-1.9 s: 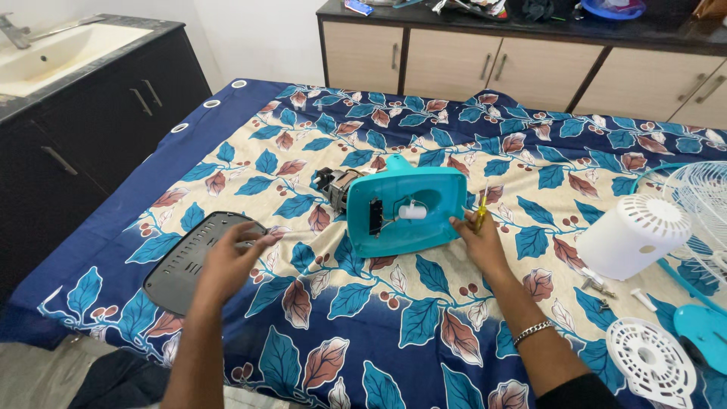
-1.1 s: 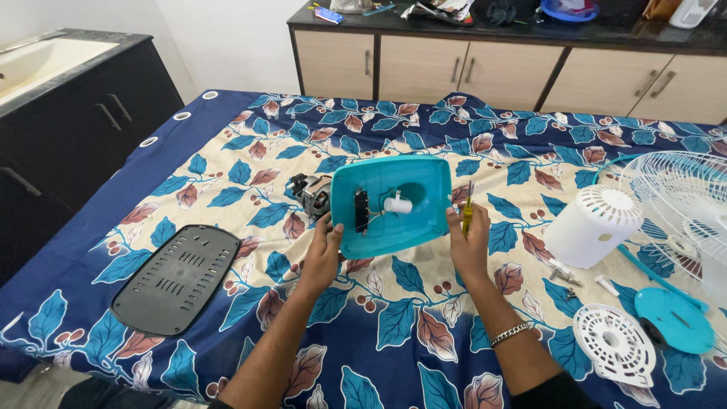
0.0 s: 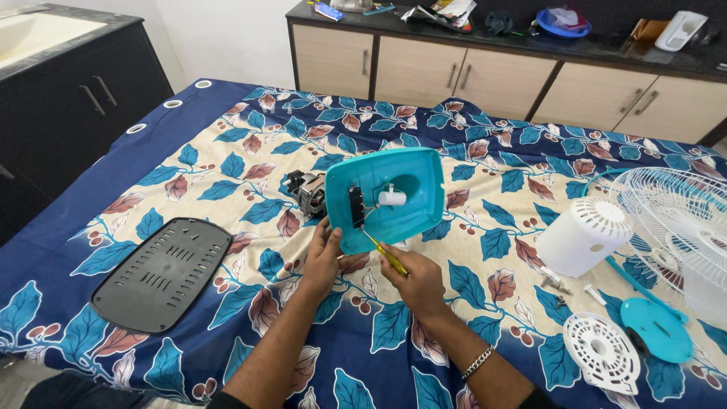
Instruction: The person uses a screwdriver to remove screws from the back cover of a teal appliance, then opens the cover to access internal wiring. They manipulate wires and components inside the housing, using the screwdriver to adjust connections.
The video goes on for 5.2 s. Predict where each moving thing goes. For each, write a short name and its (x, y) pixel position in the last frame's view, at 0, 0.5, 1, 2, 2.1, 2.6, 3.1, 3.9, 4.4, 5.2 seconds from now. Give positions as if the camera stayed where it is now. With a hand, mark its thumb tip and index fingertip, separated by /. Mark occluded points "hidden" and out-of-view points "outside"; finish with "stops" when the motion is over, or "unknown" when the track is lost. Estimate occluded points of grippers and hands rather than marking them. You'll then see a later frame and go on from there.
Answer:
yellow-handled screwdriver: (386, 253) (388, 253) (387, 253) (375, 246) (376, 247) (369, 244) (372, 246) (364, 239) (367, 239) (371, 247)
right hand: (381, 261)/(382, 244) (381, 261)/(385, 246) (382, 260)/(384, 247) (364, 261)/(382, 252) (364, 261)/(385, 251) (371, 265)/(370, 256) (368, 269)/(366, 256) (371, 263)/(366, 252) (372, 260)/(368, 250) (368, 270)/(370, 257)

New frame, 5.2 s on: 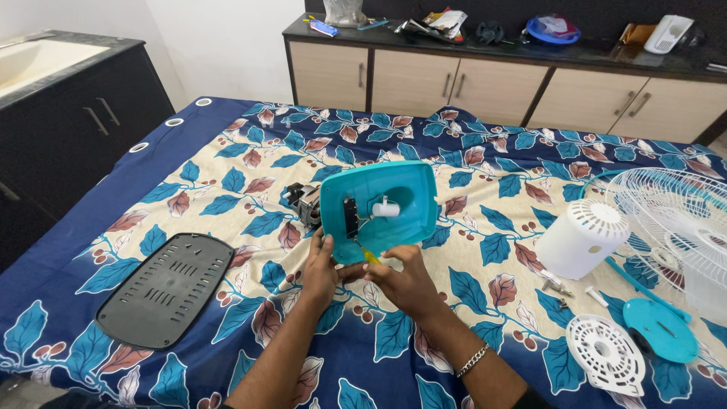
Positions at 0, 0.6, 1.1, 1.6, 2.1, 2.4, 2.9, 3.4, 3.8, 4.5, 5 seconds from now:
yellow-handled screwdriver: (369, 256) (368, 260) (365, 265) (363, 261) (364, 266) (376, 254) (402, 258) (382, 248) (373, 253) (370, 257) (371, 251)
right hand: (367, 278)/(368, 265) (369, 279)/(362, 275) (360, 289)/(365, 284) (364, 289)/(365, 283) (369, 279)/(361, 275) (366, 270)/(372, 262) (386, 252)/(393, 244) (359, 250)/(372, 246) (361, 248)/(370, 247) (368, 256)/(365, 245) (362, 252)/(366, 246)

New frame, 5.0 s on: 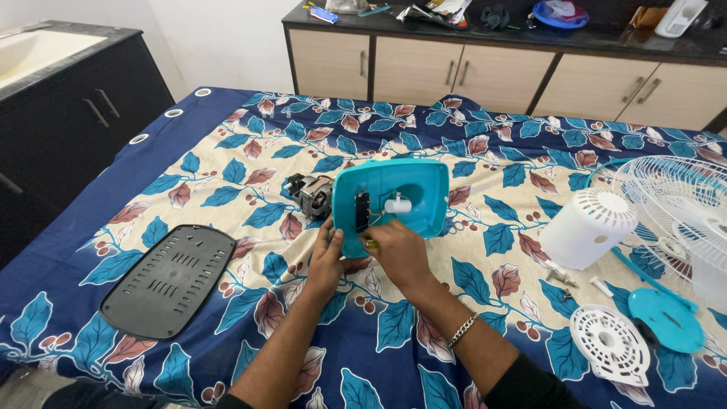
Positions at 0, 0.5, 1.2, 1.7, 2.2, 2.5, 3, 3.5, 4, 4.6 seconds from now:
yellow-handled screwdriver: (371, 243) (370, 244) (400, 238) (403, 244) (406, 257) (407, 258) (407, 258) (407, 260) (408, 260) (411, 248)
left hand: (337, 232)/(339, 216) (336, 235)/(337, 219) (370, 260)/(370, 243) (360, 251)/(363, 243) (250, 233)/(247, 231) (214, 248)/(212, 245) (216, 252)/(213, 241) (197, 249)/(188, 234) (192, 235)/(172, 230) (234, 224)/(228, 224)
right hand: (363, 244)/(366, 238) (362, 246)/(362, 238) (375, 242)/(382, 240) (378, 244)/(384, 244) (397, 238)/(392, 236) (397, 238)/(393, 238) (398, 238)/(394, 237) (399, 238)/(396, 237) (399, 238)/(397, 238) (425, 230)/(408, 238)

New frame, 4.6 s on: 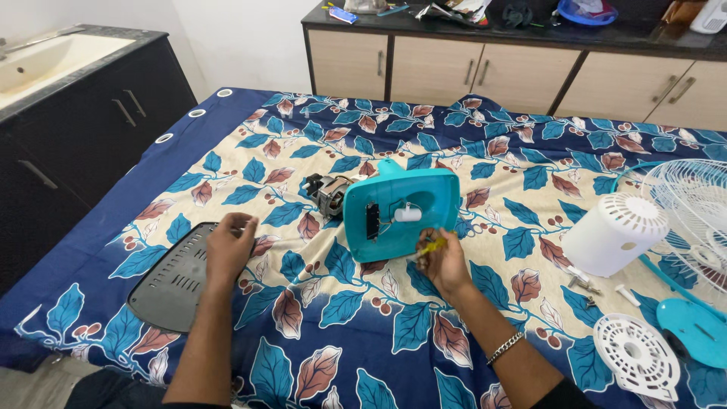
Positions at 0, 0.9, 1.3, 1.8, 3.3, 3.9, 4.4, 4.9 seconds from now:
yellow-handled screwdriver: (428, 249) (430, 241) (431, 243) (430, 245) (406, 225) stops
left hand: (254, 221)/(249, 220) (335, 223)/(331, 218) (335, 224)/(335, 220) (336, 224)/(336, 219) (391, 230)/(393, 209) (394, 224)/(393, 206) (398, 222)/(395, 214) (396, 221)/(398, 213)
right hand: (443, 231)/(425, 238) (422, 242)/(426, 233) (422, 241)/(425, 233) (420, 242)/(424, 234) (398, 243)/(398, 224) (407, 245)/(398, 235) (400, 251)/(400, 233) (407, 247)/(406, 236)

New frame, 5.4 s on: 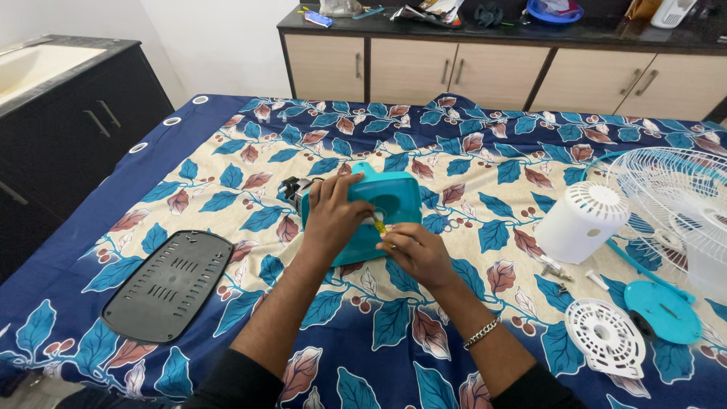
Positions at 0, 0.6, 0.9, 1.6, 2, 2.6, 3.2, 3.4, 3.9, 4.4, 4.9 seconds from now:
right hand: (377, 250)/(383, 235) (393, 244)/(381, 232) (385, 247)/(377, 235) (387, 246)/(382, 228) (394, 239)/(395, 220) (381, 251)/(383, 226) (385, 252)/(373, 239) (379, 252)/(376, 237) (382, 255)/(375, 236) (385, 251)/(375, 239) (398, 245)/(384, 233)

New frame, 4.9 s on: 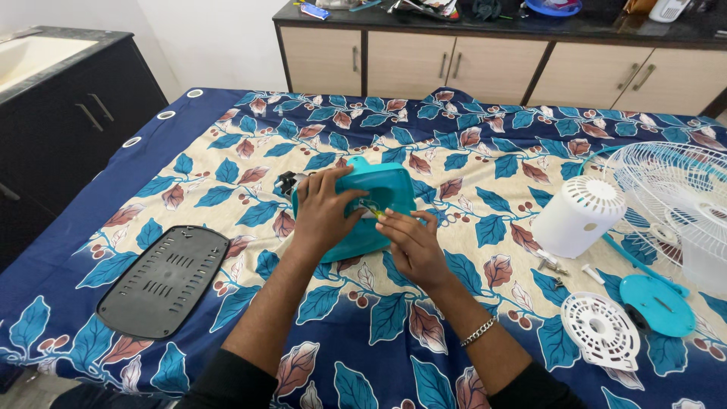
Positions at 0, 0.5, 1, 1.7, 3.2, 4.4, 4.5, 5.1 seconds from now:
yellow-handled screwdriver: (379, 215) (389, 237) (406, 228) (381, 223) (402, 212) (367, 245) (365, 249) (359, 258)
white cylindrical capacitor: (368, 211) (368, 209) (370, 208) (369, 209) (378, 238) stops
left hand: (362, 214)/(362, 198) (361, 211)/(362, 203) (363, 213)/(361, 202) (360, 210)/(360, 203) (351, 206)/(349, 198) (309, 242)/(308, 231) (283, 236)/(281, 226) (209, 252)/(202, 240)
right hand: (394, 239)/(380, 228) (381, 242)/(378, 229) (392, 222)/(395, 222) (373, 223)/(377, 194) (386, 206)/(388, 209) (352, 248)/(353, 244) (349, 252)/(350, 247) (344, 261)/(344, 255)

